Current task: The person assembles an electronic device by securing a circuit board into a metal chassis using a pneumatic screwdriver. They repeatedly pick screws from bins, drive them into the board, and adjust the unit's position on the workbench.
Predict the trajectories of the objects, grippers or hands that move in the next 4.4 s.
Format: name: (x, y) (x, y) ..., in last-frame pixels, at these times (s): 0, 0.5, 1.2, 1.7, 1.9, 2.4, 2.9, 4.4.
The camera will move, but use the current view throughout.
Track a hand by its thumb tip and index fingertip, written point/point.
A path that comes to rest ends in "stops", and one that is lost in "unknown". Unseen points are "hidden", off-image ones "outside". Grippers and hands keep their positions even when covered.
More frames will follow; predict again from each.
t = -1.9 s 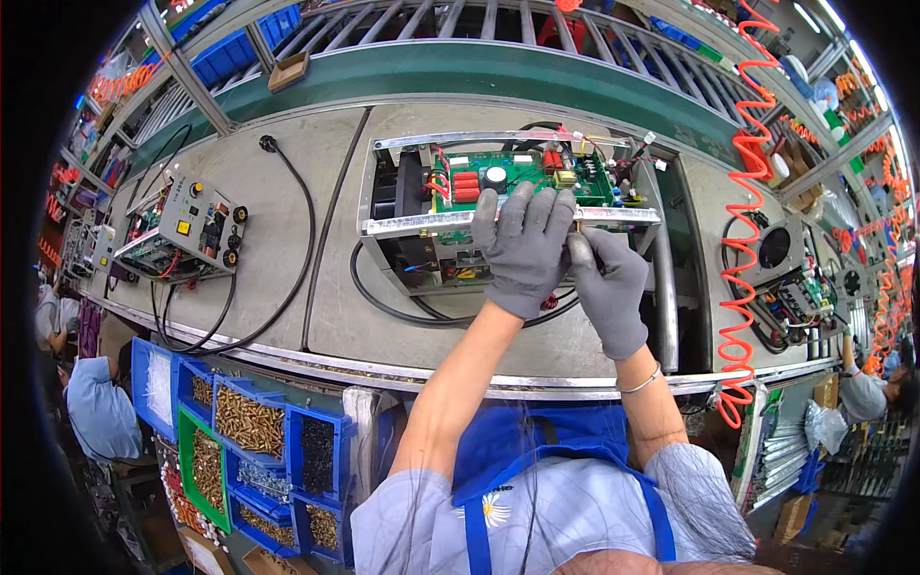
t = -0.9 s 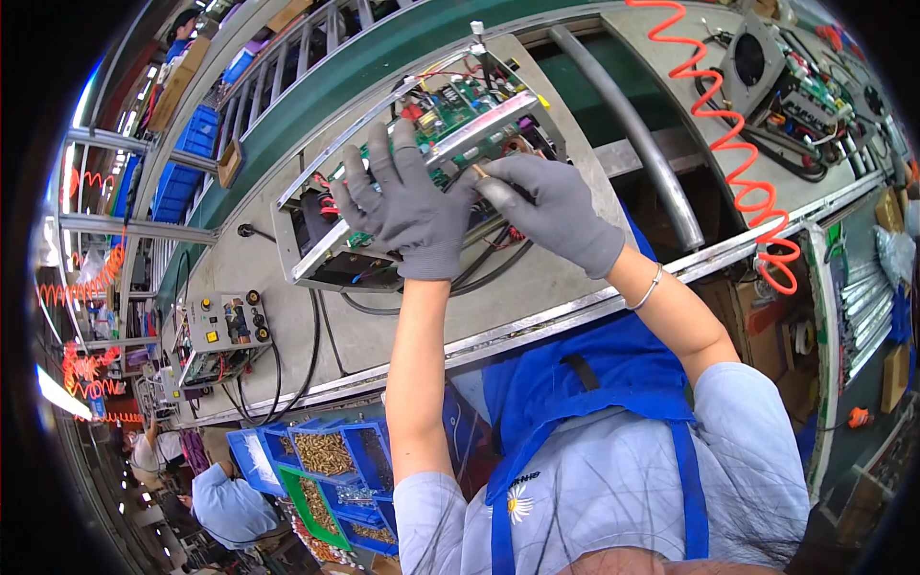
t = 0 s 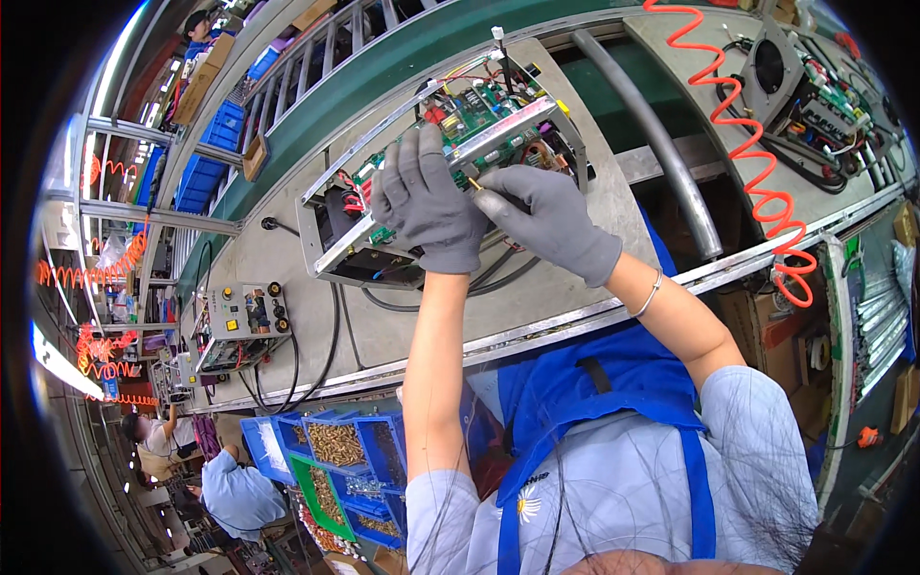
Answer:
left hand: (462, 163)/(430, 130) (456, 164)/(442, 141) (461, 164)/(448, 144) (457, 166)/(445, 148) (456, 165)/(446, 148) (459, 168)/(446, 152) (464, 184)/(426, 142) (401, 462)/(401, 456)
right hand: (480, 201)/(483, 190) (465, 189)/(473, 176) (468, 176)/(472, 195) (461, 185)/(464, 183) (465, 184)/(463, 186) (453, 181)/(481, 180) (660, 314)/(662, 305) (568, 280)/(557, 249)

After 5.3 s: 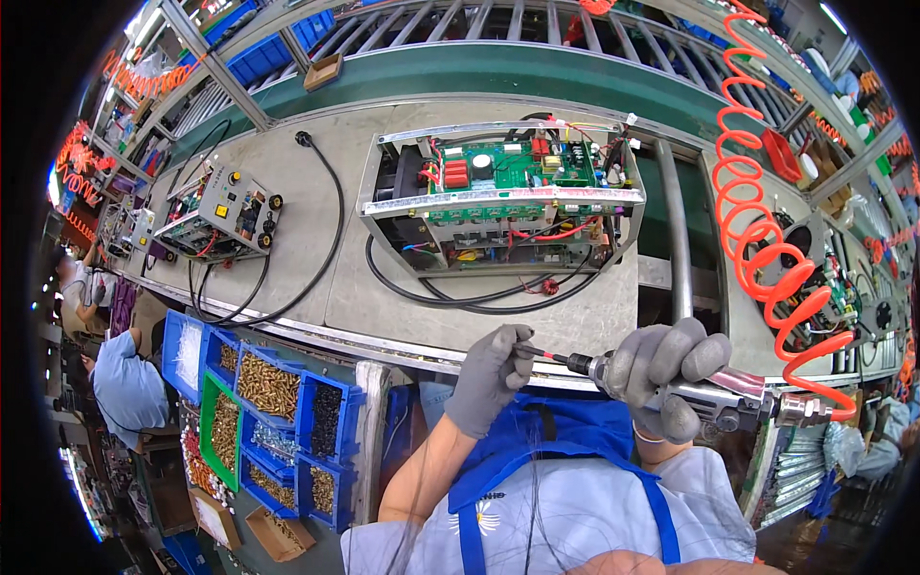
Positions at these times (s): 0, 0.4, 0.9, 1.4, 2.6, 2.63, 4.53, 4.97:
open metal chassis with green circuit board: (503, 201) (503, 201) (503, 201) (507, 193) (512, 195) (512, 195) (536, 204) (536, 204)
silver pneumatic screwdriver: (690, 387) (671, 384) (604, 319) (443, 121) (419, 67) (419, 71) (647, 318) (668, 364)
left hand: (504, 327)/(525, 333) (480, 324)/(503, 330) (427, 269)/(448, 264) (428, 215)/(368, 161) (452, 214)/(380, 167) (452, 214)/(380, 168) (495, 329)/(503, 304) (523, 325)/(536, 307)
right hand: (679, 415)/(689, 370) (678, 415)/(689, 361) (656, 347)/(675, 296) (424, 120)/(395, 51) (396, 70)/(354, 29) (396, 70)/(355, 27) (652, 257)/(605, 256) (701, 366)/(697, 320)

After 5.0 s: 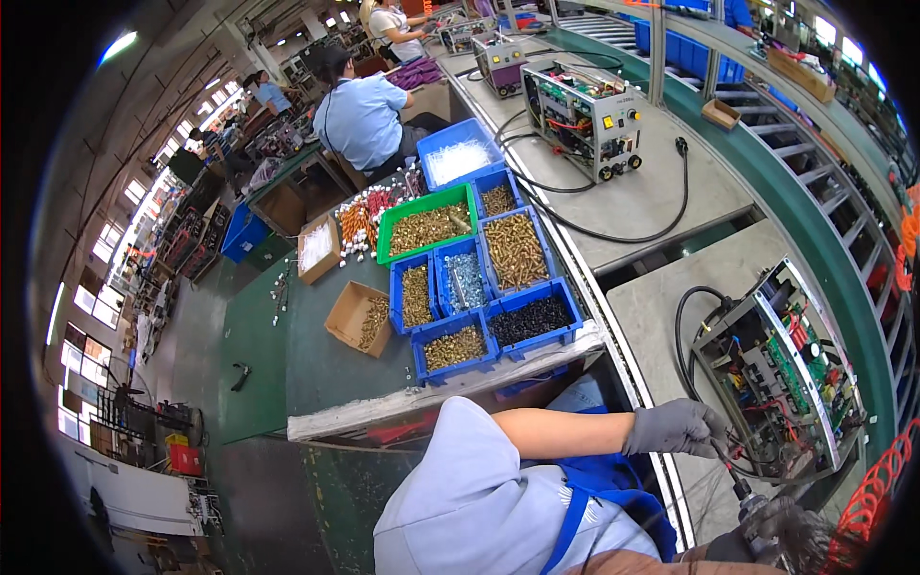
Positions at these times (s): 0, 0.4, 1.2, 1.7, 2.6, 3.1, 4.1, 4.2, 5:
silver pneumatic screwdriver: (769, 529) (769, 545) outside outside hidden hidden hidden hidden hidden
left hand: (711, 427)/(724, 427) (716, 422)/(710, 437) (768, 448)/(759, 464) (803, 482)/(789, 493) (835, 449)/(841, 448) (828, 454)/(836, 454) (817, 467)/(827, 449) (817, 467)/(826, 448) (833, 449)/(836, 450)
right hand: (779, 547)/(805, 520) (769, 560)/(794, 546) unknown

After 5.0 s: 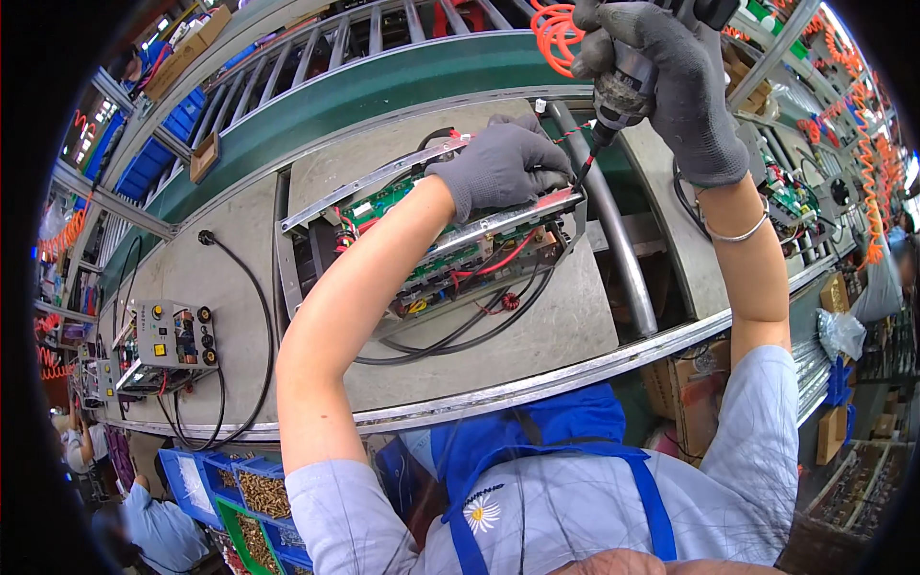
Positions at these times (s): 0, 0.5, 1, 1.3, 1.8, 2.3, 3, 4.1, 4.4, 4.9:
open metal chassis with green circuit board: (431, 233) (430, 223) (398, 226) stops
silver pneumatic screwdriver: (635, 65) (583, 39) (688, 230) (539, 364) (476, 423) (497, 412) (541, 388) (562, 382) (560, 377) (551, 373)
left hand: (554, 184)/(558, 175) (550, 175)/(564, 163) (545, 201)/(553, 159) (524, 377)/(507, 345) (305, 497)/(286, 486) (303, 527)/(300, 524) (287, 535)/(284, 529) (397, 180)/(407, 170) (410, 197)/(415, 186) (413, 210)/(420, 196)
right hand: (617, 11)/outside outside (703, 192)/(633, 137) (518, 378)/(500, 320) (480, 427)/(461, 423) (508, 424)/(475, 402) (556, 397)/(525, 377) (565, 418)/(528, 360) (561, 413)/(525, 353) (540, 414)/(519, 340)

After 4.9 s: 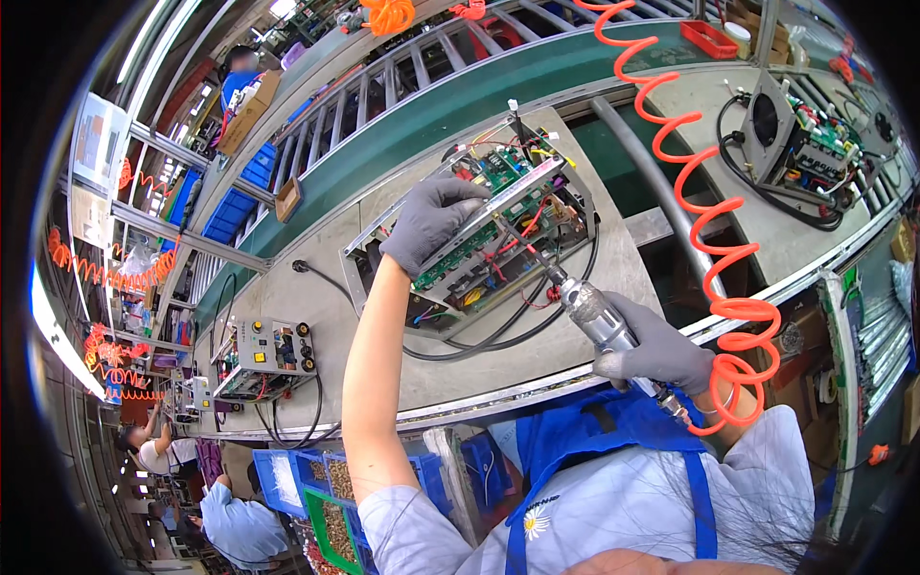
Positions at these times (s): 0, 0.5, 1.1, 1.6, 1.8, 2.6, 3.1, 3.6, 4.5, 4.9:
silver pneumatic screwdriver: (611, 333) (599, 341) (583, 357) (582, 359) (577, 384) (517, 399) (510, 403) (495, 421) (483, 426) (478, 430)
left hand: (478, 208)/(483, 196) (480, 208)/(488, 197) (491, 204)/(500, 188) (443, 159)/(443, 145) (386, 176)/(383, 157) (343, 235)/(360, 219) (355, 247)/(370, 234) (389, 270)/(397, 257) (390, 270)/(407, 251) (387, 272)/(406, 253)
right hand: (599, 370)/(583, 309) (588, 363)/(583, 306) (590, 347)/(576, 352) (586, 339)/(573, 346) (579, 379)/(566, 362) (497, 422)/(492, 369) (500, 397)/(488, 388) (475, 410)/(468, 396) (466, 416)/(457, 397) (460, 414)/(460, 412)

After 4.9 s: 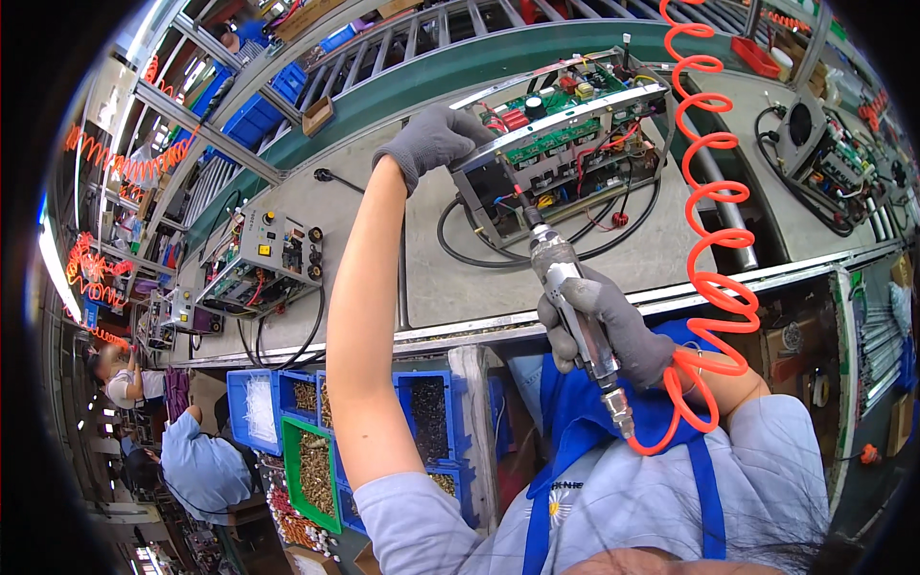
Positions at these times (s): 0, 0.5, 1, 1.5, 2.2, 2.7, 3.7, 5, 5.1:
silver pneumatic screwdriver: (576, 309) (592, 291) (584, 303) (581, 303) (583, 301) (582, 303) (637, 256) (623, 247) (621, 247)
left hand: (465, 151)/(488, 140) (461, 155)/(486, 142) (462, 152)/(487, 140) (462, 153)/(486, 140) (463, 153)/(485, 140) (459, 153)/(482, 142) (350, 321)/(356, 304) (477, 172)/(414, 135) (500, 136)/(450, 114)
right hand: (567, 279)/(549, 292) (575, 299)/(561, 262) (563, 315)/(552, 270) (565, 313)/(550, 270) (568, 309)/(552, 278) (590, 258)/(545, 282) (662, 277)/(623, 235) (646, 273)/(608, 229) (647, 275)/(610, 230)

